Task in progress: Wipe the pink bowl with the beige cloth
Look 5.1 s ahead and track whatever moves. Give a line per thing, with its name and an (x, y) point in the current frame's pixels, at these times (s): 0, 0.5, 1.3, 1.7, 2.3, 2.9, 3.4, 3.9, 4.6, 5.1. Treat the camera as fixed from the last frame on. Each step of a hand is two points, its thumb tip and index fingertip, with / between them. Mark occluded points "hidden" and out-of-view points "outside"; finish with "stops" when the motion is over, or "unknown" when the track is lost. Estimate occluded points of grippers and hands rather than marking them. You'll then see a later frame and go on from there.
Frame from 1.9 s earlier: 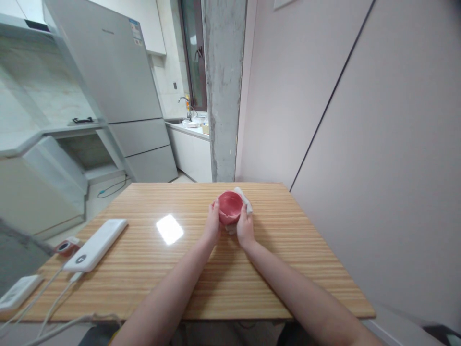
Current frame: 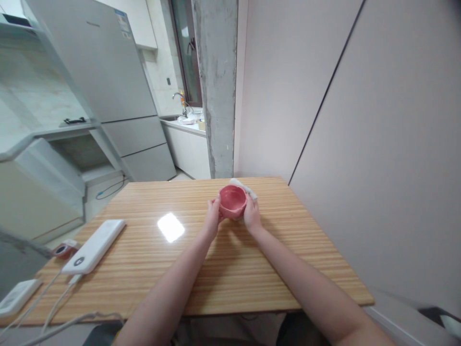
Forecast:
pink bowl: (233, 201) (233, 209) (221, 201) (221, 202) (226, 196) (278, 188) stops
beige cloth: (246, 189) (240, 188) (229, 222) (230, 223) (222, 236) (220, 234) (231, 228) (218, 206) (221, 207) (224, 211)
right hand: (247, 192)/(239, 188) (247, 190)/(239, 189) (234, 197)/(229, 194) (233, 198)/(227, 196) (223, 211)/(228, 199) (271, 194)/(279, 190) (238, 212)/(245, 219) (250, 194)/(249, 193) (248, 211)/(247, 206) (251, 212)/(250, 207)

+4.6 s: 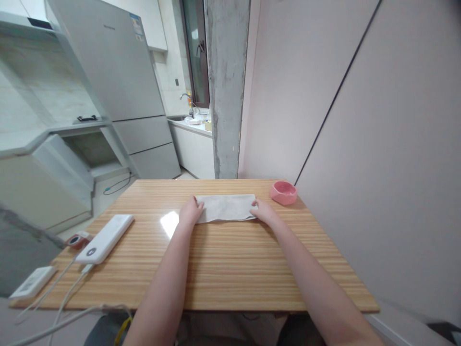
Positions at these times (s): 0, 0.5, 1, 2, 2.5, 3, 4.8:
pink bowl: (284, 192) (284, 192) (284, 192) (284, 192) (284, 192) (284, 192) (159, 196)
beige cloth: (225, 208) (229, 211) (226, 208) (290, 233) (294, 234) (294, 234) hidden
left hand: (202, 203)/(198, 203) (204, 210)/(201, 197) (201, 196)/(198, 186) (234, 208)/(233, 214) unknown
right hand: (252, 212)/(251, 207) (255, 214)/(254, 208) (250, 214)/(251, 209) (304, 231)/(300, 229) (220, 212)/(218, 208) (221, 213)/(220, 211) unknown

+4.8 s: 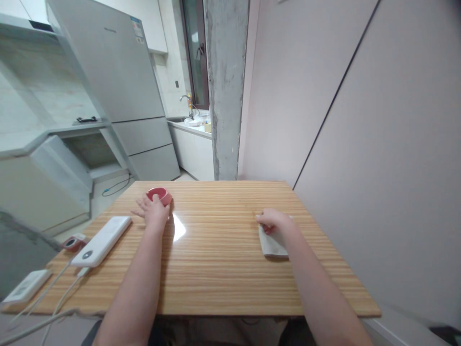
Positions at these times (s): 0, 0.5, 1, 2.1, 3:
pink bowl: (158, 197) (157, 199) (157, 199) (157, 199) (207, 194)
beige cloth: hidden (207, 237) (149, 235) (144, 234) (144, 234)
left hand: (169, 201)/(159, 195) (195, 229)/(199, 204) (177, 233)/(173, 217) unknown

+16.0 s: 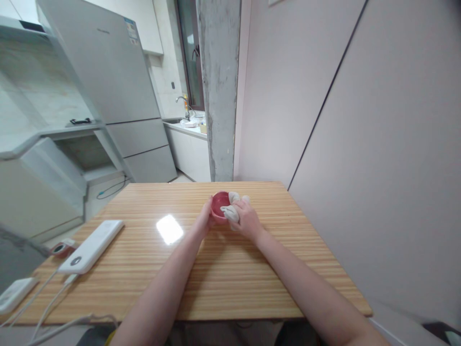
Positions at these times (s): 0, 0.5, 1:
left hand: (216, 198)/(224, 200) (219, 198)/(226, 198) (206, 196)/(209, 194)
right hand: (227, 219)/(225, 213) (227, 219)/(224, 212) (234, 210)/(235, 193)

